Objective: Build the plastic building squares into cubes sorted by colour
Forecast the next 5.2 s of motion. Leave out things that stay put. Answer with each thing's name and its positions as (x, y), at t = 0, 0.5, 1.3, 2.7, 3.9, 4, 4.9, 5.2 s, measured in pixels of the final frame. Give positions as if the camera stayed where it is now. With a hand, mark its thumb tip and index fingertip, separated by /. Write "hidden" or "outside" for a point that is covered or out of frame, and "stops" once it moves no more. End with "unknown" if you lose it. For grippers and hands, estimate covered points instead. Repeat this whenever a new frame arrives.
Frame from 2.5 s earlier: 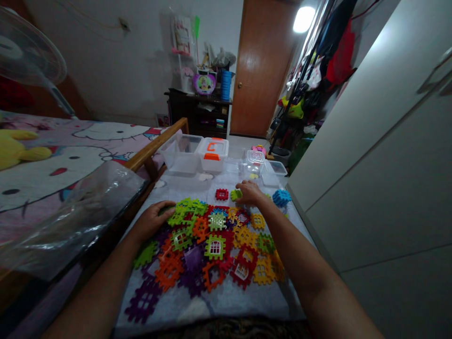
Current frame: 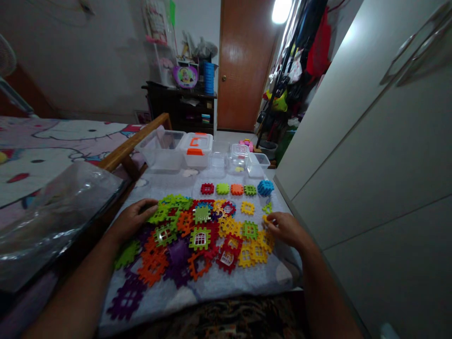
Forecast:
yellow building square: (248, 208) (248, 208) (247, 209) (190, 188) stops
yellow building square: (268, 222) (267, 214) (247, 206) (190, 186) stops
right hand: (267, 223)/(267, 227) (270, 213)/(267, 207) (245, 214)/(249, 203) (188, 194)/(194, 184) (194, 195)/(193, 187) (193, 196)/(193, 187) (258, 226)/(254, 214) (247, 238)/(244, 219)

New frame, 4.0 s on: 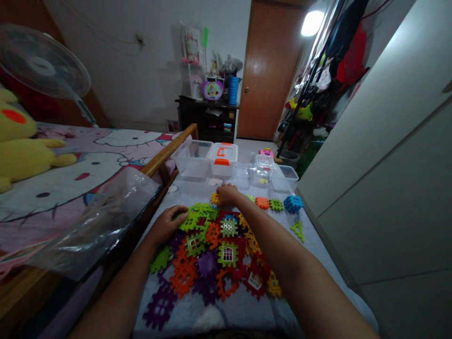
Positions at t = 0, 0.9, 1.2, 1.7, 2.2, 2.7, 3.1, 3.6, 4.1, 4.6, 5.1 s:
green window building square: (278, 251) (278, 251) (275, 248) (282, 233) (271, 237) (273, 234) (277, 230) (283, 224) stops
right hand: (219, 206)/(218, 196) (289, 247)/(283, 233) (275, 260)/(271, 237) (279, 240)/(275, 230) (274, 236)/(273, 229) (274, 240)/(275, 237) (282, 228)/(281, 236) (282, 248)/(279, 235) (290, 242)/(285, 244) (295, 238)/(292, 231) (302, 264)/(296, 255)

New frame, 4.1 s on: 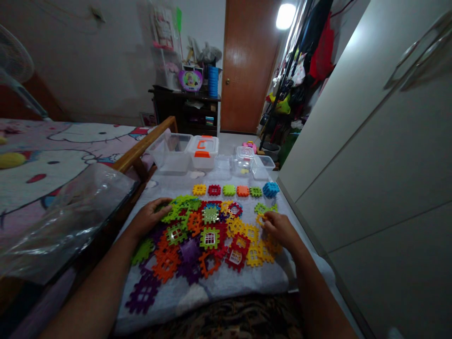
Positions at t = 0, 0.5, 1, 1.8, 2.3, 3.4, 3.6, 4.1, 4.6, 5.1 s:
yellow building square: (263, 221) (265, 219) (263, 219) (263, 219) (264, 219) (253, 204) (222, 189) (198, 189) stops
yellow building square: hidden (274, 242) (272, 236) (267, 220) (264, 216) (253, 202) (222, 188) (198, 187) stops
right hand: (266, 222)/(262, 225) (271, 218)/(269, 213) (276, 239)/(271, 233) (261, 223)/(263, 220) (262, 224)/(262, 212) (249, 209)/(250, 198) (220, 194)/(221, 184) (196, 193)/(199, 183) (195, 194)/(199, 184) (211, 185)/(210, 173)

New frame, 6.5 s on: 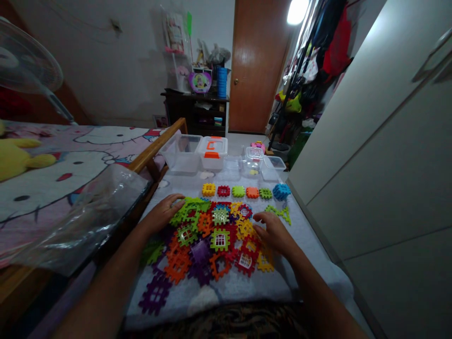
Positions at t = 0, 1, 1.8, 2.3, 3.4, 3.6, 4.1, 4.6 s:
yellow building square: hidden (260, 236) (260, 234) (259, 233) (265, 219) (264, 220) stops
left hand: (185, 201)/(187, 199) (177, 206)/(180, 203) (179, 207)/(181, 204) stops
right hand: (257, 227)/(253, 221) (269, 229)/(264, 227) (265, 241)/(265, 248) (261, 241)/(263, 241) (272, 212)/(268, 215) (273, 213)/(269, 214) (260, 226)/(262, 216) (260, 225)/(263, 219)

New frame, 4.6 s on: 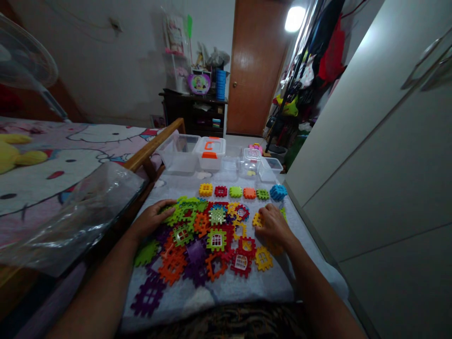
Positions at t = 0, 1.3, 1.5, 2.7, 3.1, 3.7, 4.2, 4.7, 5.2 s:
yellow building square: (258, 221) (206, 189) stops
yellow building square: (258, 219) (206, 186) stops
yellow arch-window building square: (263, 258) (263, 258) (263, 258) (263, 258) (263, 258) (269, 248) (276, 236) (278, 233) (261, 225)
right hand: (257, 226)/(260, 220) (211, 188)/(211, 174) (224, 190)/(223, 179) (267, 221)/(265, 228) (265, 237)/(261, 223) (276, 258)/(267, 241) (277, 232)/(281, 245) (277, 238)/(281, 232) (260, 234)/(262, 224)

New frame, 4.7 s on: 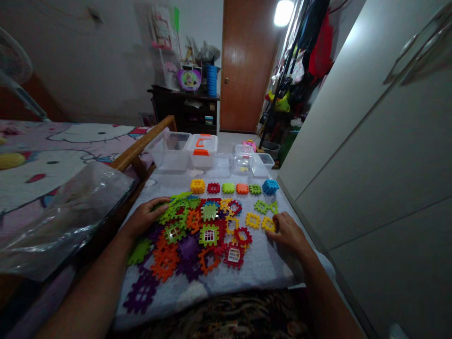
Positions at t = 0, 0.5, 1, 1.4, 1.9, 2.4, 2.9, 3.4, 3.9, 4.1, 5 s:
yellow building square: (253, 220) (252, 221) (252, 220) (225, 190) (195, 182) stops
yellow arch-window building square: (269, 225) (253, 219) (252, 218) (225, 188) (195, 180) stops
left hand: (169, 207)/(171, 202) (169, 207)/(172, 202) (170, 207)/(172, 202) (169, 206)/(172, 203) (168, 205)/(171, 201) (169, 205)/(171, 202) (169, 205)/(171, 202) (167, 205)/(169, 200) (179, 195)/(181, 192) (185, 196)/(187, 195) (169, 200)/(170, 199)
right hand: (268, 230)/(272, 224) (252, 227)/(254, 218) (252, 226)/(254, 218) (225, 197)/(226, 187) (197, 186)/(199, 178) (195, 189)/(200, 180) (194, 191)/(198, 181) (199, 186)/(201, 171) (210, 215)/(207, 198) (216, 212)/(210, 206) (232, 203)/(227, 204)

